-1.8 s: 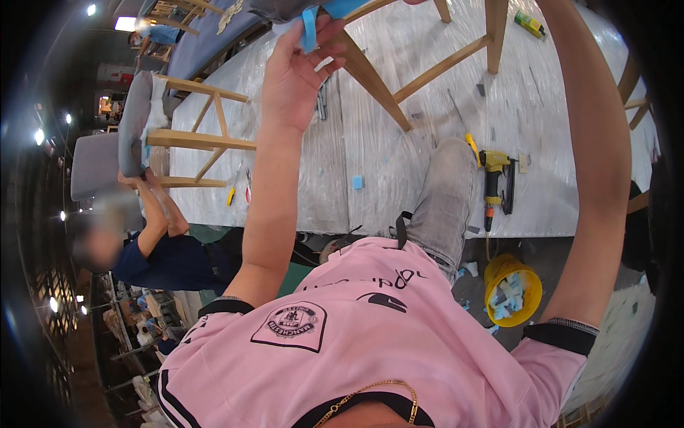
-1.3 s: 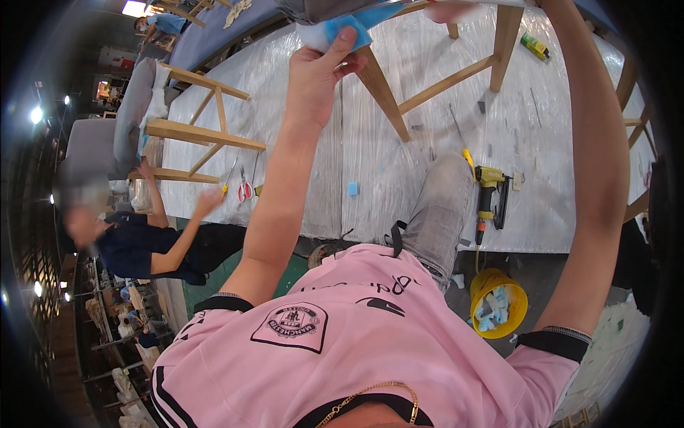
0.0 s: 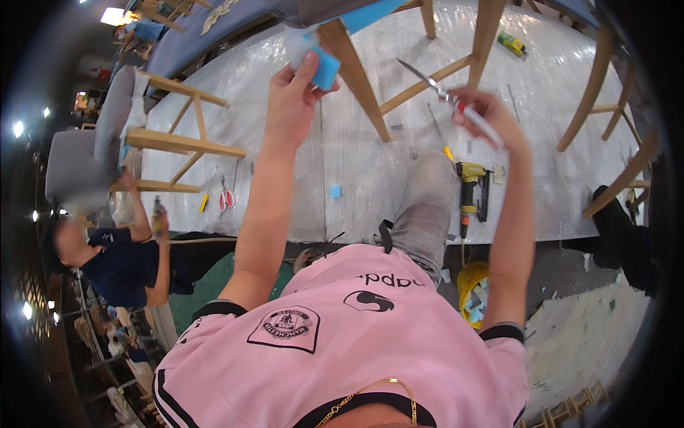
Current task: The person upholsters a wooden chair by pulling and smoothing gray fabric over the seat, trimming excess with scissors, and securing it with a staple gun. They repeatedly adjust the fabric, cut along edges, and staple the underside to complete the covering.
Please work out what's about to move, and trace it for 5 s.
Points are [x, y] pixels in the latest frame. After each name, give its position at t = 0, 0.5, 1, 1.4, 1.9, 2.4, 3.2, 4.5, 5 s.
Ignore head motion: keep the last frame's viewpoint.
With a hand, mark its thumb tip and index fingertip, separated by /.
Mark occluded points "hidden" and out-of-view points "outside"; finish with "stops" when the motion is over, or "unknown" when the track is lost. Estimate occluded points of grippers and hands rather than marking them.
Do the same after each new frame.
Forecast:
red and white scissors: [451, 101] [419, 163] [511, 302] [517, 262] [506, 123] [471, 101] [442, 67] [452, 79] [450, 72]
blue foam scrap: [323, 67] [402, 158] [508, 297] hidden hidden hidden hidden hidden hidden
white batting scrap with blue foam bits: hidden hidden hidden hidden [373, 56] [386, 57] [387, 57] [367, 57] [358, 57]
left hand: [309, 58]/[322, 57] [394, 155]/[399, 153] [303, 61]/[309, 55] [339, 58]/[350, 53] [342, 52]/[361, 42] [369, 41]/[382, 38] [377, 38]/[397, 38] [343, 12]/outside [369, 32]/[373, 28]
right hand: [446, 119]/[441, 99] [412, 159]/[421, 142] [515, 301]/[514, 308] [517, 253]/[517, 253] [489, 141]/[503, 113] [445, 120]/[469, 93] [418, 91]/[451, 60] [430, 99]/[460, 79] [420, 90]/[461, 75]

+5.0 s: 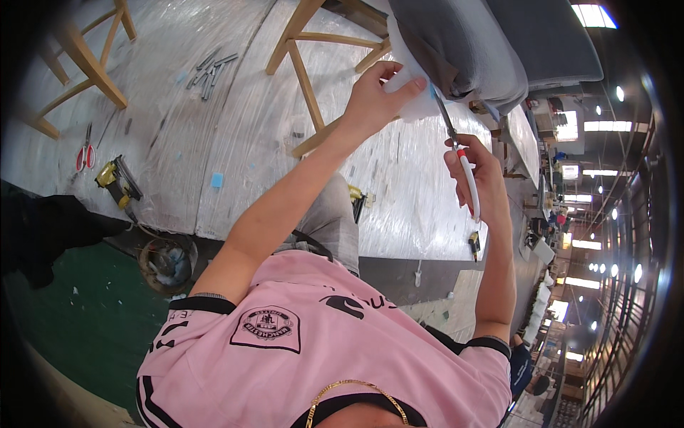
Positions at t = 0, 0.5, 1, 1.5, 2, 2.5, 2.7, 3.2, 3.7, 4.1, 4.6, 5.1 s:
wooden chair with gray upholstery: [449, 48] [449, 48] [449, 48] [472, 56] [509, 87] [463, 96] [480, 107] [467, 113] [500, 119] [491, 113] [434, 70] [381, 47]
red and white scissors: [457, 147] [452, 134] [432, 201] [399, 234] [412, 221] [406, 234] [444, 231] [454, 242] [473, 222] [476, 215] [481, 178] [458, 155]
white batting scrap with blue foam bits: [419, 101] [416, 101] [462, 226] stops
left hand: [424, 85]/[405, 72] [416, 91]/[402, 74] outside outside [504, 84]/[479, 57] [459, 83]/[445, 63] [463, 75]/[447, 57] [500, 177]/[483, 124] [525, 144]/[520, 111] [522, 134]/[514, 103] [462, 73]/[448, 76] [375, 59]/[363, 39]
right hand: [445, 150]/[450, 146] [440, 140]/[450, 140] [422, 208]/[424, 202] [396, 236]/[392, 229] [412, 220]/[403, 215] [412, 234]/[405, 226] [441, 245]/[445, 218] [470, 237]/[468, 213] [492, 207]/[483, 192] [491, 199]/[488, 186] [482, 154]/[486, 143] [448, 146]/[455, 140]

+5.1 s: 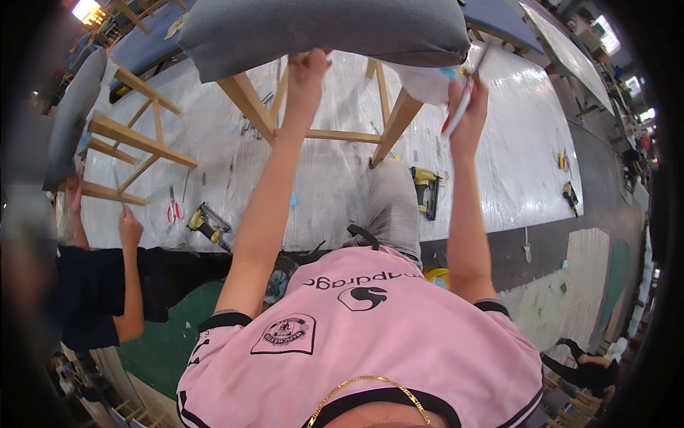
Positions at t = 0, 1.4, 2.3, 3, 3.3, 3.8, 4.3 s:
red and white scissors: [466, 91] [404, 122] [404, 132] [499, 109] [502, 103] [490, 87] [489, 84]
left hand: [320, 51]/[317, 40] [398, 63]/[395, 45] [409, 57]/[409, 42] [426, 73]/[425, 79] stops
right hand: [446, 86]/[458, 78] [387, 115]/[393, 107] [384, 133]/[388, 130] [488, 134]/[496, 94] [487, 123]/[489, 96] [479, 112]/[479, 76] [483, 105]/[480, 70]

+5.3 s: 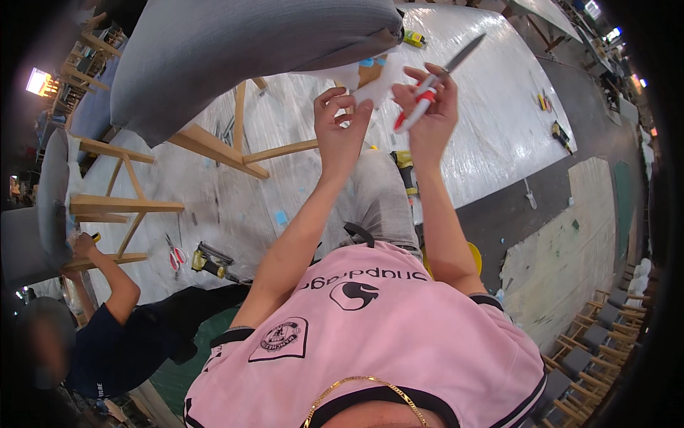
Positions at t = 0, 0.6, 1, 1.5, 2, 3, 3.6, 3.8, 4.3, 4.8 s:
wooden chair with gray upholstery: [251, 59] [251, 59] [251, 59] [272, 35] [261, 9] outside stops
red and white scissors: [434, 85] [418, 83] [431, 111] [483, 262] [483, 264] [459, 5] outside outside outside outside
white batting scrap with blue foam bits: [379, 86] [372, 88] [404, 115] [469, 261] hidden hidden hidden hidden hidden hidden
left hand: [367, 104]/[358, 101] [363, 106]/[353, 98] [401, 143]/[397, 128] [268, 13]/[268, 2] unknown
right hand: [392, 88]/[423, 66] [388, 82]/[406, 69] [407, 117]/[418, 105] [482, 257]/[485, 263] [480, 255]/[478, 256] [447, 17]/[444, 5] outside outside outside outside

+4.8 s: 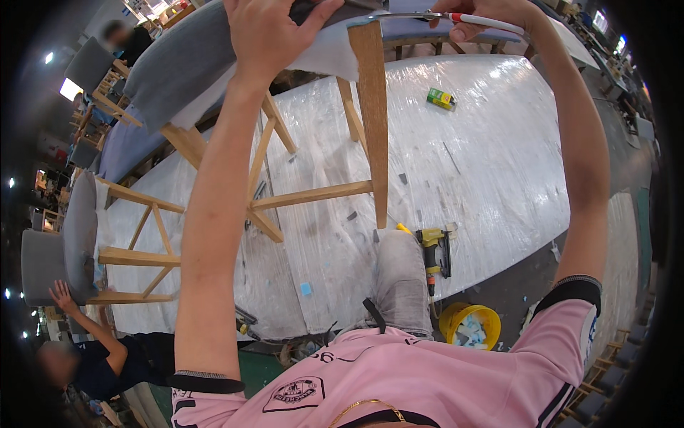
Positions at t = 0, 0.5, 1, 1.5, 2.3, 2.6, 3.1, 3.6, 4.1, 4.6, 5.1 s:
wooden chair with gray upholstery: [259, 59] [258, 61] [257, 62] [255, 63] [257, 55] [253, 45] [255, 44] [252, 47] [253, 48] [253, 46] [244, 18]
red and white scissors: [445, 16] [448, 18] [430, 18] [432, 23] [442, 42] [357, 14] [402, 37] [432, 29] [436, 12] [433, 13] [432, 206]
right hand: [455, 42]/[439, 23] [454, 45]/[447, 29] [432, 45]/[430, 33] [432, 50]/[433, 42] [425, 46]/[425, 18] [358, 21]/outside [388, 46]/[401, 27] [428, 52]/[423, 27] [439, 29]/[428, 14] [440, 37]/[432, 20] [422, 206]/[431, 199]

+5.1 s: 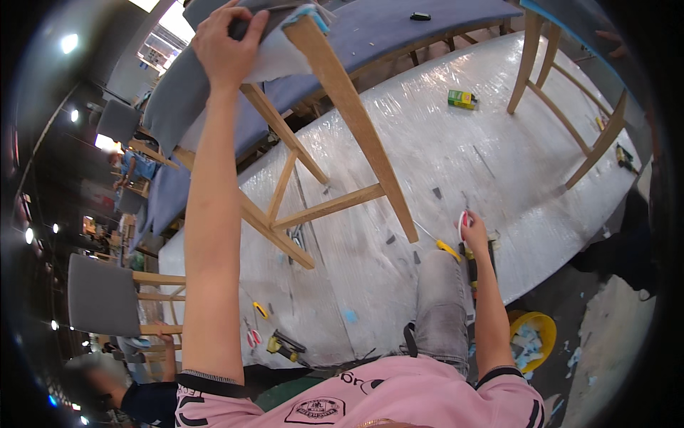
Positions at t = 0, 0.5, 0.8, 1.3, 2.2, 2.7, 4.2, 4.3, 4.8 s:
wooden chair with gray upholstery: [230, 75] [250, 50] [229, 67] [246, 151] [220, 246] [231, 253] [236, 244] stops
red and white scissors: [466, 217] [460, 220] [461, 220] hidden hidden hidden [418, 312] [418, 312] hidden
left hand: [259, 15]/[244, 16] [289, 8]/[244, 7] [281, 20]/[249, 14] [301, 132]/[284, 145] [291, 255]/[285, 263] [290, 258]/[286, 265] [371, 268]/[382, 250] [357, 261]/[384, 248] [363, 261]/[373, 261]
right hand: [455, 219]/[464, 210] [448, 235]/[454, 224] [436, 230]/[439, 221] [344, 175]/[367, 128] [337, 251]/[337, 257] [339, 254]/[336, 255] [377, 213]/[387, 233] [380, 216]/[386, 240] [373, 216]/[383, 246]

